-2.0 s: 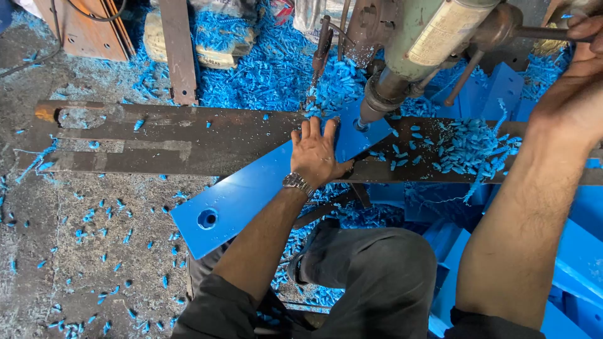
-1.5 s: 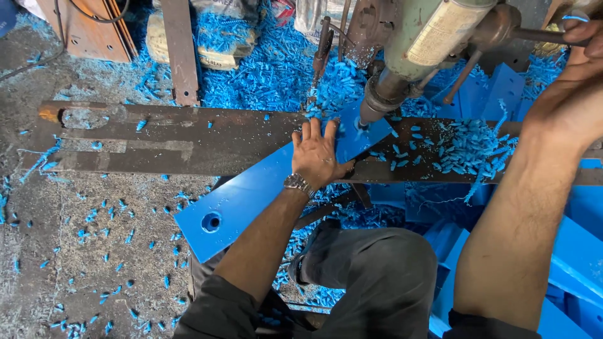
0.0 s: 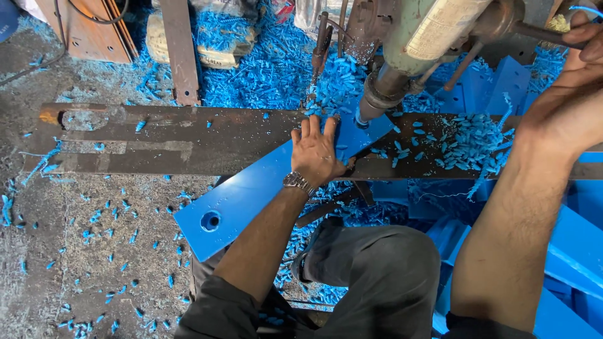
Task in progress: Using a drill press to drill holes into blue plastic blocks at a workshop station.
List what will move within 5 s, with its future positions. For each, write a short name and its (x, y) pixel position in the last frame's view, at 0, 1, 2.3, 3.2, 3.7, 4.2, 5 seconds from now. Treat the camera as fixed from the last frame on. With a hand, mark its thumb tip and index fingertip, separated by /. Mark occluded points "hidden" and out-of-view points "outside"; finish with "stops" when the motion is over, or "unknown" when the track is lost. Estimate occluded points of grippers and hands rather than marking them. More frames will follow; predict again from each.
blue plastic block with two holes: (280, 180) (281, 178) (281, 177) (283, 179) (284, 177) (285, 178) (240, 269)
drill press feed handle: (501, 22) (509, 21) (507, 19) (506, 18) (511, 13) (513, 21) (483, 124)
left hand: (350, 161)/(332, 118) (352, 160)/(332, 119) (353, 160)/(333, 118) (353, 160)/(333, 119) (354, 159)/(333, 120) (357, 163)/(336, 126) (315, 259)/(308, 208)
right hand: outside/(590, 65) outside/(595, 78) outside/(593, 102) outside/(586, 97) outside/(585, 98) outside (335, 227)/(341, 208)

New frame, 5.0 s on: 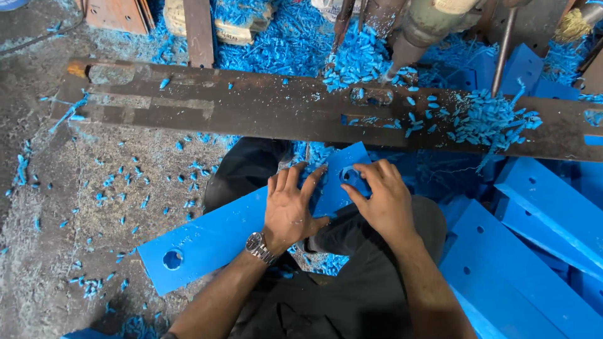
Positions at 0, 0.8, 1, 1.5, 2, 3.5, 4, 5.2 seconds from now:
blue plastic block with two holes: (256, 219) (249, 246) (251, 246) (256, 252) (192, 263) outside outside outside
small blue plastic shaving: hidden (339, 212) (321, 203) hidden hidden hidden hidden hidden
left hand: (326, 217)/(323, 166) (311, 261)/(314, 211) (313, 262)/(319, 214) (302, 274)/(301, 221) (227, 289)/(159, 268) outside/(129, 338) outside outside
right hand: (347, 188)/(354, 168) (343, 209)/(344, 213) (326, 207)/(326, 210) (322, 244)/(321, 193) (333, 219)/(320, 195) (263, 266)/(267, 261) (237, 272)/(239, 267) (256, 273)/(257, 268)

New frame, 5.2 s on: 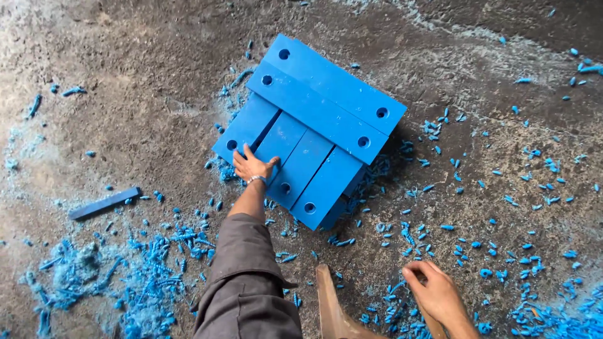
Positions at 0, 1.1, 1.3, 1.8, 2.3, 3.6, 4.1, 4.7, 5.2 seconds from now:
left hand: (279, 157)/(244, 146) (491, 335)/(506, 325) outside outside outside outside outside outside outside
right hand: (406, 274)/(406, 272) outside outside outside outside outside outside outside outside

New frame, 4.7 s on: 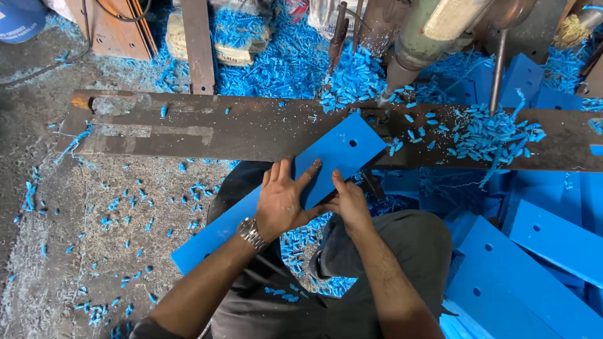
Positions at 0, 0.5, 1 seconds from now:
blue plastic block with two holes: (279, 196) (316, 145) (308, 144)
left hand: (323, 209)/(317, 162) (355, 158)/(356, 116) (363, 153)/(348, 113)
right hand: (331, 169)/(331, 188) (438, 158)/(438, 149) outside/(602, 54)

